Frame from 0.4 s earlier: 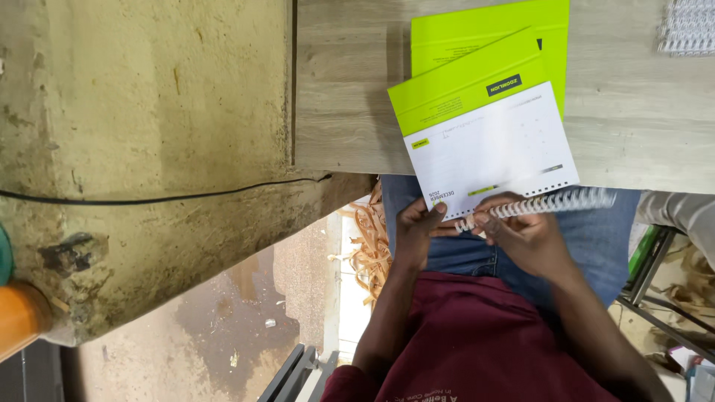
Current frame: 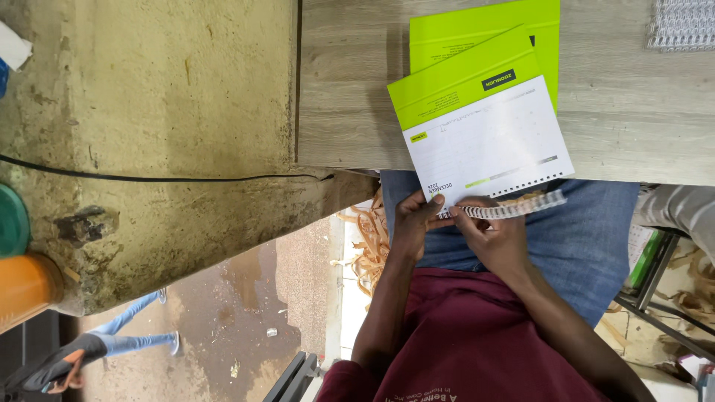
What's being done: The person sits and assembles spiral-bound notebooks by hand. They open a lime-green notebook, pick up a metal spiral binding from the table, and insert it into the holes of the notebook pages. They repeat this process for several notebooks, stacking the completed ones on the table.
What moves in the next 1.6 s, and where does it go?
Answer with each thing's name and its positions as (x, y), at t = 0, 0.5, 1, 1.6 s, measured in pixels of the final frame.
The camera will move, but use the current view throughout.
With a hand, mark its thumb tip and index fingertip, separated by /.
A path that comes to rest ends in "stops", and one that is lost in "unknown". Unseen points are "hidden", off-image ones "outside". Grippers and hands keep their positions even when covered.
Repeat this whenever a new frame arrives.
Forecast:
metal spiral binding: (503, 210) (510, 195) (502, 192) (499, 189)
left hand: (441, 194)/(444, 190) (449, 206)/(446, 187) (446, 205)/(443, 192) (465, 193)/(463, 196)
right hand: (447, 210)/(455, 204) (467, 204)/(494, 227) (462, 192)/(468, 219) (480, 184)/(479, 202)

